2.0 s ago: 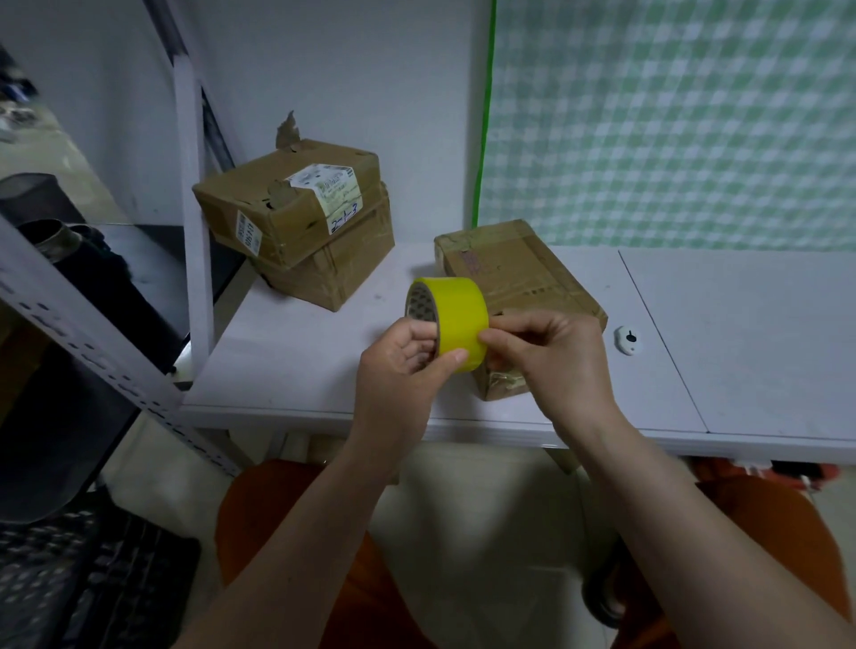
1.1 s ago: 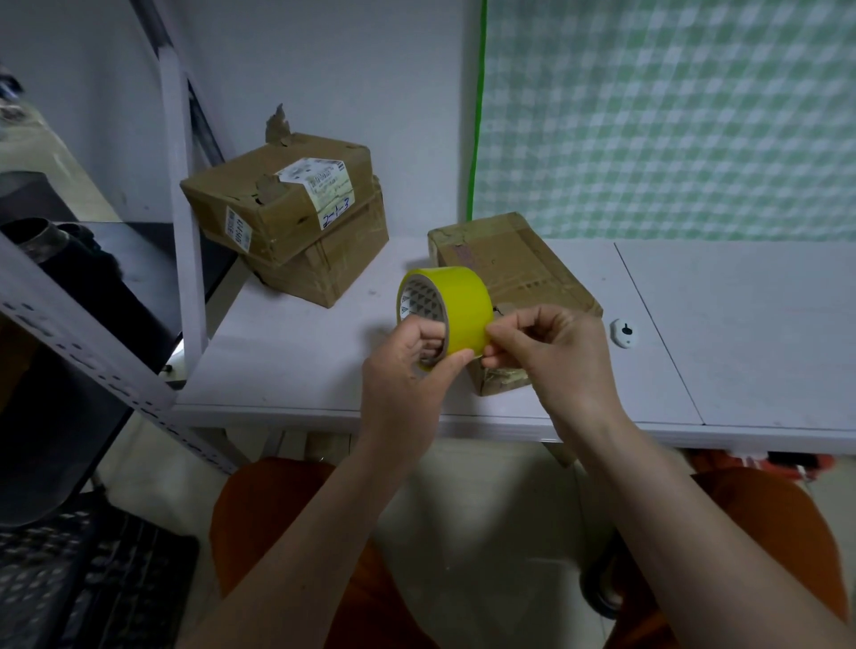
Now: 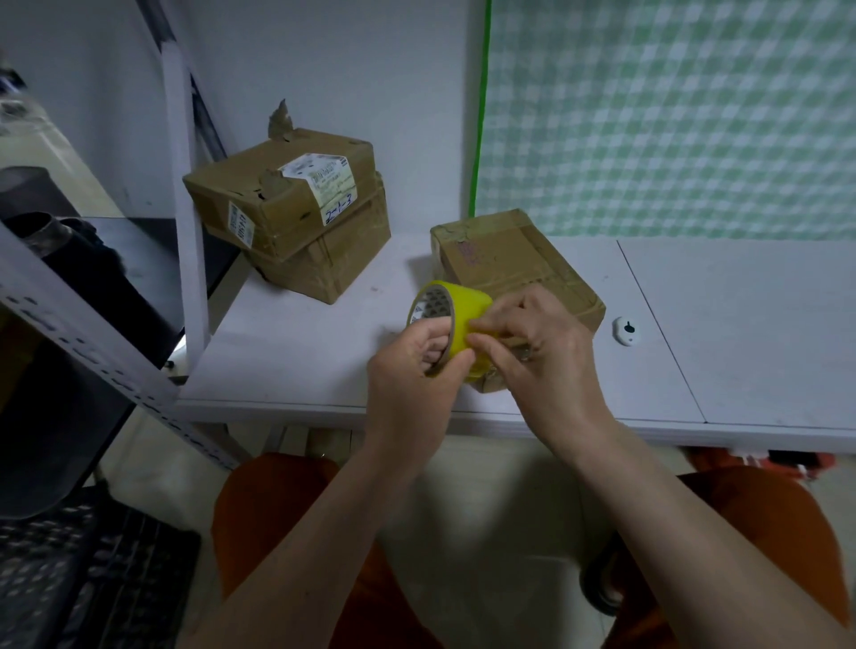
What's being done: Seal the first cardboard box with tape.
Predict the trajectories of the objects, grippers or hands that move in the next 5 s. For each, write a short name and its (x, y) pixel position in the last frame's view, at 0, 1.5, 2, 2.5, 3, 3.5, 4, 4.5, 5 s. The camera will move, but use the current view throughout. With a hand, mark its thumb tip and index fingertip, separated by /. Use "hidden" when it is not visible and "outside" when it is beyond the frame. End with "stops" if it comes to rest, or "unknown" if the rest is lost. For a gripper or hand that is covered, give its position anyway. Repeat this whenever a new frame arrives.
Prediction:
yellow tape roll: (451, 325) (413, 332) (435, 388) (391, 420) (442, 418) (479, 336) (567, 316) (599, 335) (606, 296)
left hand: (469, 350)/(468, 322) (442, 345)/(441, 319) (473, 391)/(452, 335) (443, 394)/(423, 368) (433, 351)/(436, 347) (405, 274)/(424, 274) (470, 295)/(472, 295) (462, 337)/(463, 337) (456, 309)/(459, 311)
right hand: (474, 335)/(473, 326) (443, 332)/(447, 339) (470, 358)/(455, 340) (429, 349)/(430, 353) (472, 295)/(461, 276) (484, 373)/(510, 301) (580, 328)/(596, 274) (626, 351)/(622, 306) (618, 299)/(616, 273)

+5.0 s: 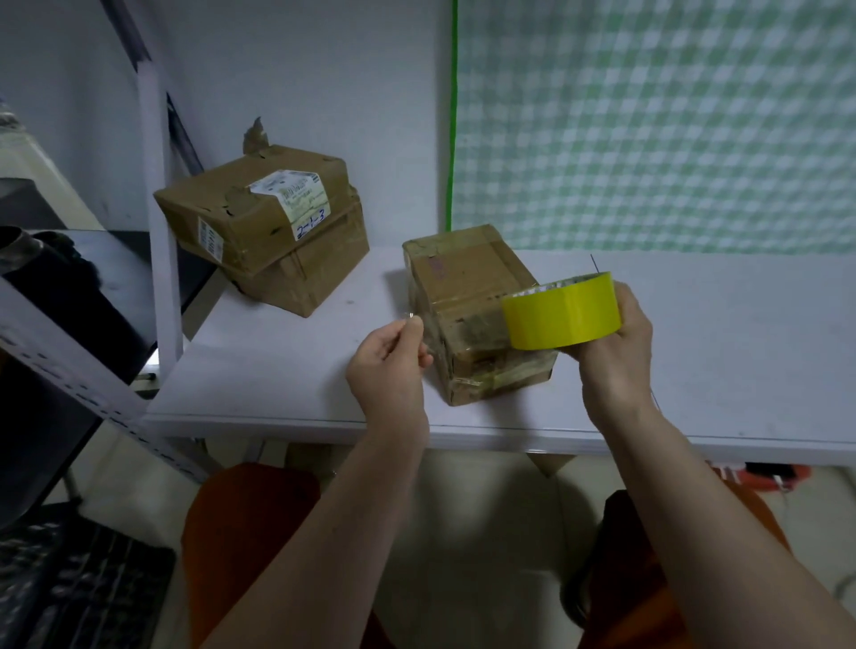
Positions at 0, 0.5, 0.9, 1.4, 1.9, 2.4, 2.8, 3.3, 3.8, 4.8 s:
yellow tape roll: (562, 312) (554, 291) (543, 279) (527, 286) (532, 290) (530, 289) (528, 288) (573, 278) (569, 277) (557, 282)
left hand: (417, 324)/(420, 326) (403, 317)/(413, 327) (406, 320)/(414, 340) (412, 326)/(420, 344) (429, 338)/(435, 354) (413, 338)/(408, 321) (503, 366)/(466, 320) (501, 375)/(469, 303) (507, 373)/(474, 299) (521, 382)/(481, 302)
right hand: (574, 314)/(570, 289) (561, 309)/(546, 296) (546, 293)/(548, 286) (551, 293)/(543, 287) (540, 298)/(536, 295) (535, 294)/(537, 288) (528, 293)/(530, 294) (591, 287)/(584, 277) (577, 288)/(569, 289) (571, 285)/(566, 287)

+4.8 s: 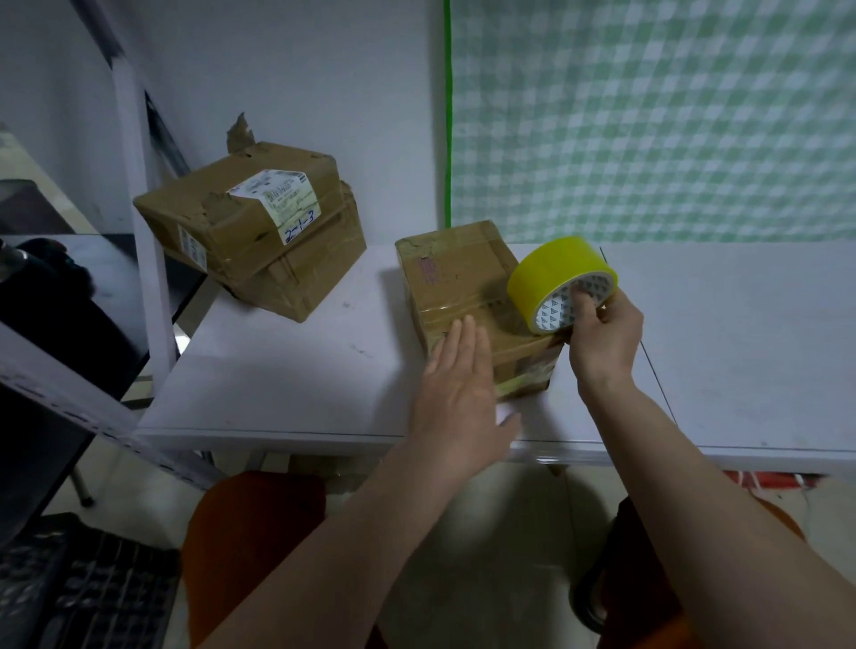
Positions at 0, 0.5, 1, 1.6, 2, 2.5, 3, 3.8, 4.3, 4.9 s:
yellow tape roll: (562, 285) (556, 289) (583, 321) (508, 247) (539, 279) (543, 278) (602, 311) (449, 285) (519, 296) (556, 276)
cardboard box with purple stamp: (477, 312) (468, 314) (468, 313) (477, 281) (484, 311) (485, 312) (486, 310) (445, 326) (449, 321) (450, 318)
left hand: (523, 397)/(479, 311) (528, 374)/(483, 295) (519, 371)/(481, 297) (513, 351)/(432, 257) (482, 366)/(442, 285) (517, 360)/(457, 251) (522, 359)/(464, 250) (469, 367)/(406, 277) (459, 379)/(414, 308) (494, 368)/(417, 273)
right hand: (577, 289)/(571, 290) (576, 288)/(568, 293) (581, 332)/(575, 332) (526, 255)/(520, 280) (574, 265)/(560, 288) (588, 285)/(565, 283) (635, 319)/(612, 295) (470, 291)/(470, 301) (549, 295)/(541, 304) (590, 274)/(577, 266)

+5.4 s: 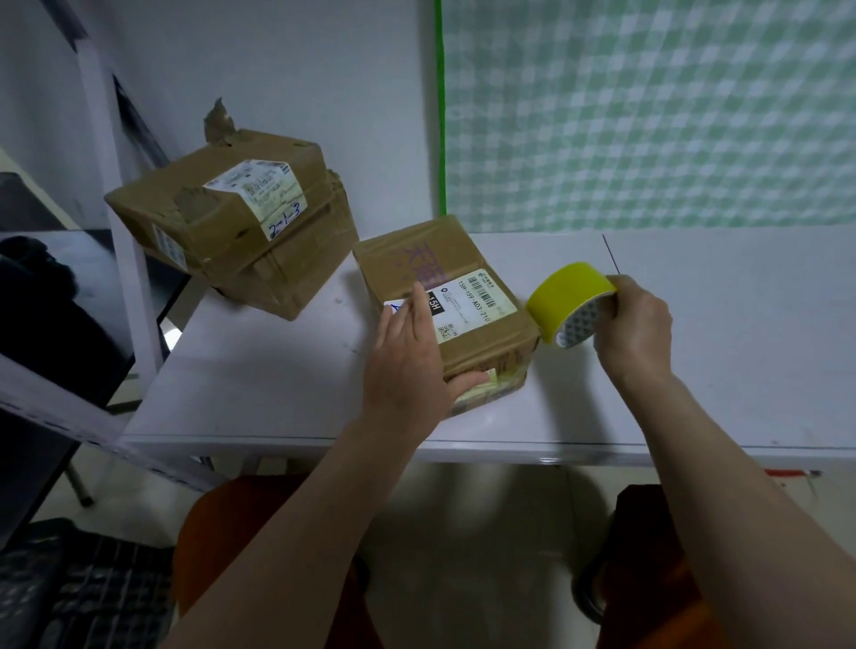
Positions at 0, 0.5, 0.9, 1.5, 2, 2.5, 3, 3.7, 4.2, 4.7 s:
yellow tape roll: (571, 305) (542, 301) (472, 289) (534, 272) (542, 269) (568, 300) (520, 292) (538, 291) (532, 295) (592, 305)
cardboard box with purple stamp: (447, 313) (418, 311) (431, 318) (434, 318) (436, 315) (438, 312) (406, 311) (458, 316) (458, 309) (466, 309)
left hand: (495, 368)/(411, 274) (452, 373)/(380, 304) (476, 370)/(408, 277) (457, 381)/(403, 291) (490, 357)/(399, 259) (492, 356)/(403, 258) (438, 364)/(348, 288) (469, 378)/(416, 296) (499, 373)/(427, 275) (496, 373)/(438, 269)
right hand: (617, 300)/(603, 287) (530, 315)/(520, 326) (499, 282)/(482, 292) (550, 275)/(543, 262) (579, 275)/(555, 269) (593, 309)/(574, 305) (486, 318)/(467, 329) (578, 278)/(562, 264) (562, 292)/(552, 285) (633, 307)/(619, 273)

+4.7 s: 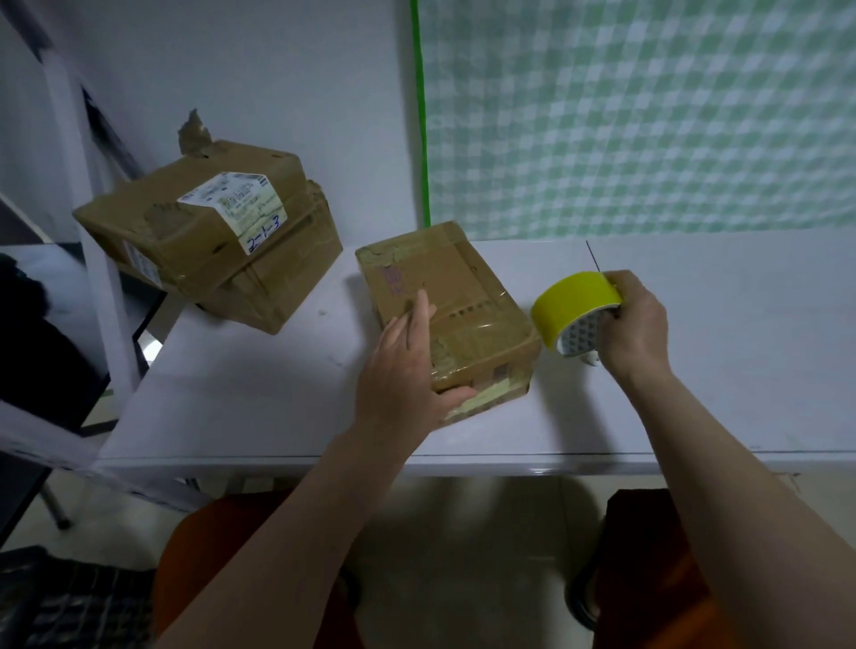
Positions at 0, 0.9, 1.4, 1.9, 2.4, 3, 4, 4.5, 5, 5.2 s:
yellow tape roll: (576, 314) (472, 362) (465, 350) (467, 361) (483, 358) (467, 387) (485, 388) (484, 387) (478, 392) (475, 395)
cardboard box with purple stamp: (449, 322) (541, 273) (541, 273) (541, 273) (521, 267) (538, 277) (521, 273) stops
small white box cutter: (591, 356) (591, 356) (602, 364) (549, 348) (476, 260) (491, 248) (491, 296) (478, 313) (535, 358) (535, 356)
left hand: (481, 387)/(420, 283) (457, 315)/(431, 323) (472, 303)/(452, 312) (495, 351)/(467, 319) (494, 318)/(488, 326) (487, 341)/(472, 331) (494, 331)/(493, 325) (497, 333)/(492, 328) (500, 342)/(485, 333) (498, 348)/(482, 343)
right hand: (617, 316)/(602, 282) (461, 385)/(485, 323) (586, 358)/(616, 362) (537, 358)/(536, 356) (467, 265)/(466, 262) (487, 247)/(491, 253) (488, 300)/(496, 308) (485, 320)/(482, 319) (529, 360)/(533, 369) (533, 354)/(536, 342)

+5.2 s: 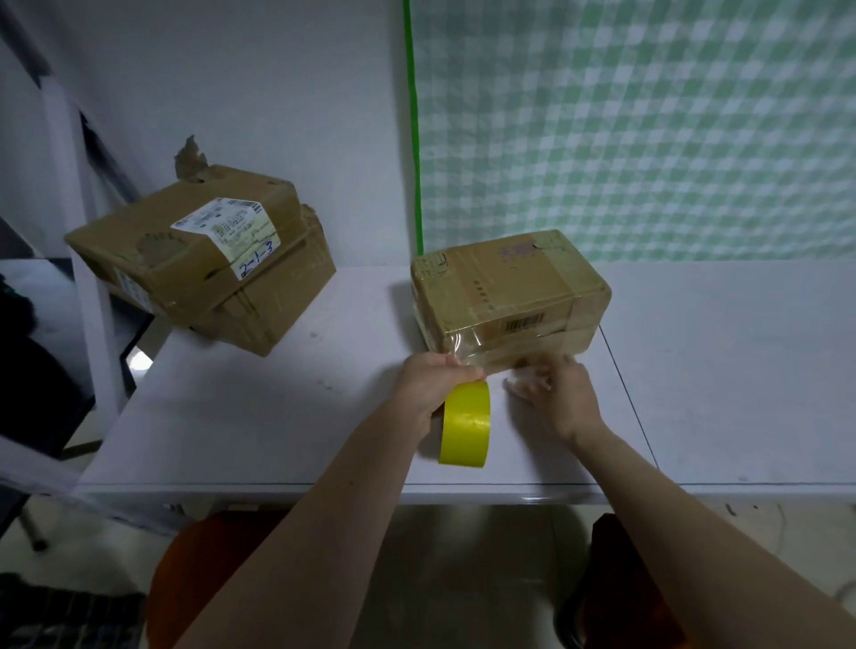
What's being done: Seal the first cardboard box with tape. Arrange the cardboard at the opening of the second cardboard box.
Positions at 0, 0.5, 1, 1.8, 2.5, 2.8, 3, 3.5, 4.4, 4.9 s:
yellow tape roll: (464, 423) (370, 436) (321, 414) (319, 417) stops
cardboard box with purple stamp: (510, 300) (510, 300) (510, 300) (510, 300) (510, 300) (528, 296) (596, 275) outside (714, 316) hidden
left hand: (487, 377)/(471, 372) (403, 390)/(393, 387) (367, 405)/(374, 386) (390, 394)/(376, 351) (433, 354)/(419, 298) (467, 345)/(463, 319) (532, 315)/(506, 272) (779, 346)/(771, 293) (294, 317)/(250, 266) (133, 231)/(170, 266)
right hand: (522, 382)/(525, 369) (488, 354)/(459, 319) (487, 363)/(457, 317) (466, 341)/(467, 316) (507, 318)/(516, 283) (604, 299)/(599, 298) (673, 302)/(675, 281) outside (399, 352)/(396, 293) (261, 340)/(257, 274)

